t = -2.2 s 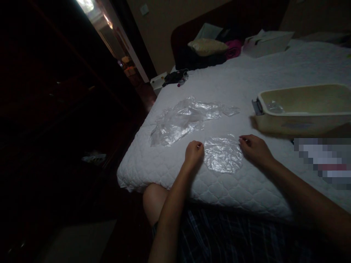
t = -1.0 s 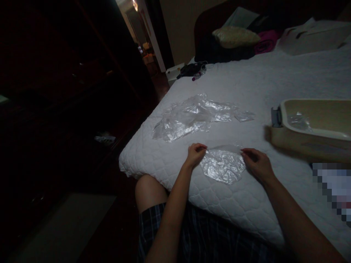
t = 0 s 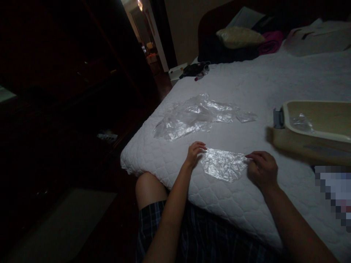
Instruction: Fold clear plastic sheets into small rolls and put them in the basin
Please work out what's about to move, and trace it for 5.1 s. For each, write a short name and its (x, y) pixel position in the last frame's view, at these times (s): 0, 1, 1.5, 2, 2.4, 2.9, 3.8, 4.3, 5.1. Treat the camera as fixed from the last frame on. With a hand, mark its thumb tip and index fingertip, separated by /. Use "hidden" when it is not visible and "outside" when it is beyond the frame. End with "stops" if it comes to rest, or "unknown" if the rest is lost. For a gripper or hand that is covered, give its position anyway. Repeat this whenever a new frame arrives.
clear plastic sheet: (224, 164) (224, 165) (223, 164) (223, 165) (223, 167) (221, 173) (220, 172) (219, 174) (217, 174)
left hand: (204, 150)/(206, 151) (205, 152)/(203, 150) (206, 158)/(208, 148) (206, 158)/(209, 150) (206, 157)/(209, 155) (206, 167)/(206, 168) (206, 169)/(208, 171) (201, 177)/(207, 177) (201, 186)/(208, 178)
right hand: (251, 160)/(245, 157) (247, 161)/(250, 156) (239, 161)/(238, 149) (240, 161)/(241, 151) (241, 162)/(238, 159) (242, 173)/(237, 174) (233, 181)/(227, 178) (234, 183)/(226, 178) (212, 186)/(212, 169)

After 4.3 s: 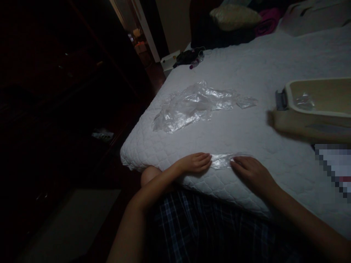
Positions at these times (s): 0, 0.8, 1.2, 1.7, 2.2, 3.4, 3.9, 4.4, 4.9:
clear plastic sheet: (223, 161) (221, 162) (227, 160) (216, 151) (221, 153) (224, 161) (224, 154) stops
left hand: (205, 166)/(211, 166) (206, 175)/(212, 166) (206, 175)/(213, 166) (215, 174)/(215, 160) (218, 175)/(221, 165) (216, 164)/(219, 161) (217, 162)/(218, 161) (220, 159)/(217, 165) (220, 159)/(217, 162)
right hand: (238, 168)/(230, 165) (216, 174)/(215, 157) (243, 164)/(245, 149) (245, 163)/(244, 150) (236, 165)/(223, 157) (238, 169)/(227, 163) (232, 161)/(229, 161) (232, 160)/(233, 160) (233, 161)/(237, 162)

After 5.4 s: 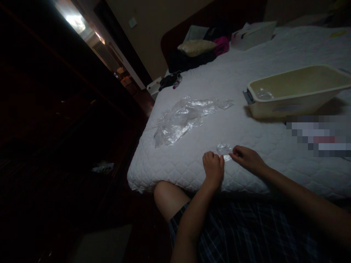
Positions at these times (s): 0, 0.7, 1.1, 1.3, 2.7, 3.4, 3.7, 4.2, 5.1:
clear plastic sheet: (225, 152) (226, 151) (225, 150) (226, 150) (228, 157) (227, 155) (237, 152) (312, 82) hidden
left hand: (222, 157)/(219, 158) (225, 159)/(225, 155) (226, 159)/(225, 155) (226, 159)/(226, 155) (222, 160)/(223, 155) (225, 157)/(221, 158) (226, 158)/(224, 156) (211, 150)/(209, 144) (210, 150)/(209, 145)
right hand: (231, 154)/(235, 156) (232, 153)/(231, 150) (233, 156)/(229, 152) (234, 154)/(230, 151) (237, 160)/(229, 157) (232, 151)/(232, 143) (238, 146)/(238, 148) (321, 74)/(326, 72) (256, 99)/(254, 101)

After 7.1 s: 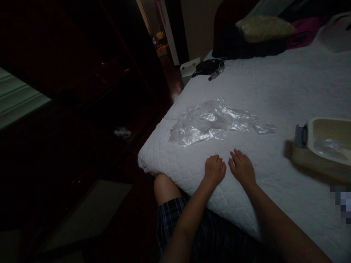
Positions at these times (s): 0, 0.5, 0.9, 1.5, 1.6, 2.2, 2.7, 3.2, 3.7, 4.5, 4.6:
clear plastic sheet: hidden (223, 133) (223, 137) (218, 156) (220, 168) (218, 206) (226, 207) (240, 211) (238, 225) (242, 206) (246, 202)
left hand: (224, 163)/(223, 161) (225, 150)/(227, 149) (221, 150)/(222, 148) (197, 151)/(205, 153) (199, 160)/(207, 162) (214, 191)/(212, 180) (204, 170)/(212, 172) (224, 195)/(225, 186) (212, 194)/(224, 187) (217, 185)/(217, 172) (218, 183)/(215, 169)
right hand: (231, 160)/(229, 152) (232, 160)/(228, 151) (236, 162)/(236, 153) (236, 166)/(236, 156) (237, 172)/(237, 161) (227, 187)/(227, 175) (240, 192)/(244, 189) (260, 193)/(262, 191) (249, 221)/(243, 197) (252, 180)/(256, 177) (255, 170)/(261, 165)

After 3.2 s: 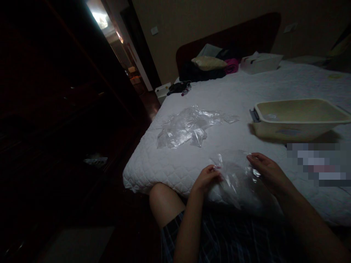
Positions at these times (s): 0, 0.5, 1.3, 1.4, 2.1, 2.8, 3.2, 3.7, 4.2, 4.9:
clear plastic sheet: (239, 181) (242, 190) (239, 178) (240, 176) (242, 168) (242, 164) (243, 167) (242, 163) stops
left hand: (222, 174)/(220, 169) (212, 171)/(220, 166) (214, 166)/(210, 158) (214, 166)/(207, 157) (218, 174)/(219, 172) (215, 171)/(216, 165) (209, 171)/(213, 169) (209, 171)/(213, 162) (214, 171)/(218, 165) (222, 174)/(222, 166)
right hand: (246, 156)/(247, 157) (247, 179)/(236, 166) (238, 152)/(240, 151) (237, 146)/(240, 143) (224, 155)/(224, 147) (224, 166)/(221, 165) (219, 181)/(216, 183) (219, 168)/(218, 170) (223, 159)/(225, 161) (229, 161)/(227, 160)

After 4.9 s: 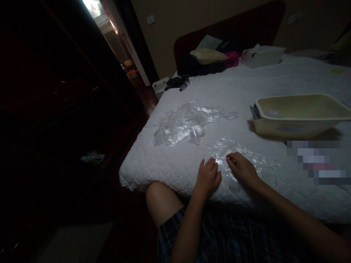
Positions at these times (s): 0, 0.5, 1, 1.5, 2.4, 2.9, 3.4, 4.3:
clear plastic sheet: (242, 162) (239, 169) (243, 169) (243, 167) (241, 169) stops
left hand: (220, 173)/(220, 164) (215, 170)/(217, 165) (219, 173)/(222, 171) (221, 174)/(223, 170) (220, 174)/(222, 173) (219, 173)/(224, 169) (221, 177)/(226, 172) (226, 174)/(226, 174)
right hand: (228, 159)/(226, 158) (229, 161)/(227, 158) (233, 176)/(227, 172) (239, 187)/(224, 178) (228, 162)/(227, 158) (234, 177)/(229, 165) (236, 181)/(231, 180) (237, 167)/(236, 166)

